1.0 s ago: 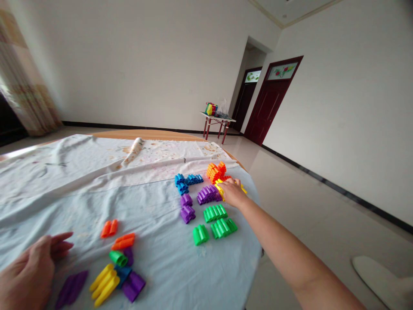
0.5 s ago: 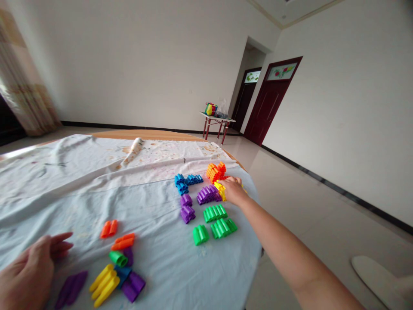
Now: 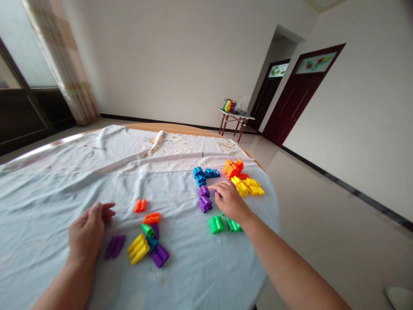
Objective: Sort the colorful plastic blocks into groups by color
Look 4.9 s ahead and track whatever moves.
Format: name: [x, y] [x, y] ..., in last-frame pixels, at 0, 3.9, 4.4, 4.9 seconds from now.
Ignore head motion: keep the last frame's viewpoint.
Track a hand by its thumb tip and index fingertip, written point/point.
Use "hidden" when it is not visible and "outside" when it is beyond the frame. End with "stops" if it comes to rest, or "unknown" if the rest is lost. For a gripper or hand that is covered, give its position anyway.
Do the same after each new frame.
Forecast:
small purple block: hidden [233, 178] [234, 179] [231, 187]
right hand: [216, 195]/[206, 190] [230, 186]/[229, 174] [233, 187]/[230, 178] [234, 192]/[228, 186]

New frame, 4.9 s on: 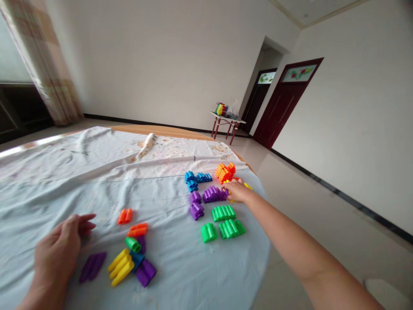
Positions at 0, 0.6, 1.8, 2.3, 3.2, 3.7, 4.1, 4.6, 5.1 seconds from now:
green double-tube block: [134, 245] [134, 245] [166, 231] [200, 211] [231, 213] stops
yellow triple-tube block: [121, 266] [121, 266] [121, 266] [121, 266] [121, 266] [121, 266] [116, 276] [172, 221] [170, 227]
right hand: [228, 198]/[222, 191] [216, 189]/[212, 184] [169, 240]/[158, 228] [197, 219]/[199, 202] [248, 222]/[243, 211] [134, 279]/[138, 253] [119, 293]/[114, 263] [164, 235]/[174, 215] [165, 236]/[168, 220]

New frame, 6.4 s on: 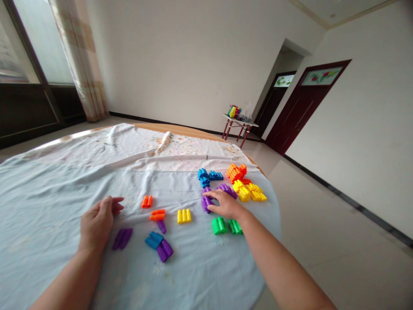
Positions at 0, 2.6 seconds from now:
yellow triple-tube block: [185, 215] [255, 189]
right hand: [209, 208]/[203, 196] [259, 190]/[254, 185]

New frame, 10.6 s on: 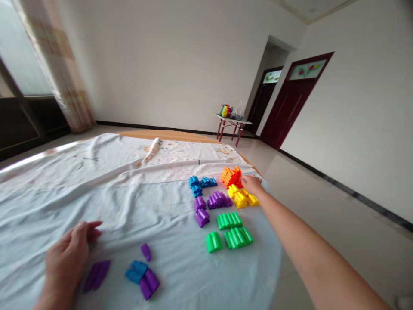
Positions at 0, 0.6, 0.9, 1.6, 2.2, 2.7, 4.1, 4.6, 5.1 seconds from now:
dark purple double-tube block: [97, 276] [97, 276] [97, 276] [137, 250] [157, 248] [158, 257] [225, 194] [228, 198] [227, 200]
purple double-tube block: [149, 283] [152, 289] [157, 276] [167, 250] [169, 250] stops
purple single-tube block: [146, 251] hidden hidden [167, 229] [165, 231] stops
blue double-tube block: [136, 272] [141, 268] [154, 244] [161, 234] stops
right hand: [243, 181]/[240, 182] [130, 290]/[127, 270] [148, 260]/[144, 249] [160, 247]/[163, 228] [151, 259]/[148, 242] [148, 265]/[152, 259] [229, 201]/[221, 188] [234, 202]/[226, 193] [233, 196]/[224, 189]

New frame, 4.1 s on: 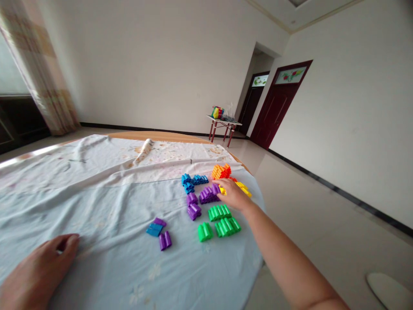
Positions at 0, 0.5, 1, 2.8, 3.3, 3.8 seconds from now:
blue double-tube block: [154, 230] [154, 230] [154, 230] [197, 177] [201, 178] [198, 179]
right hand: [219, 195]/[211, 183] [224, 196]/[216, 188] [223, 191]/[214, 185] [198, 181]/[192, 173] [207, 179]/[199, 176] [200, 174]/[193, 172]

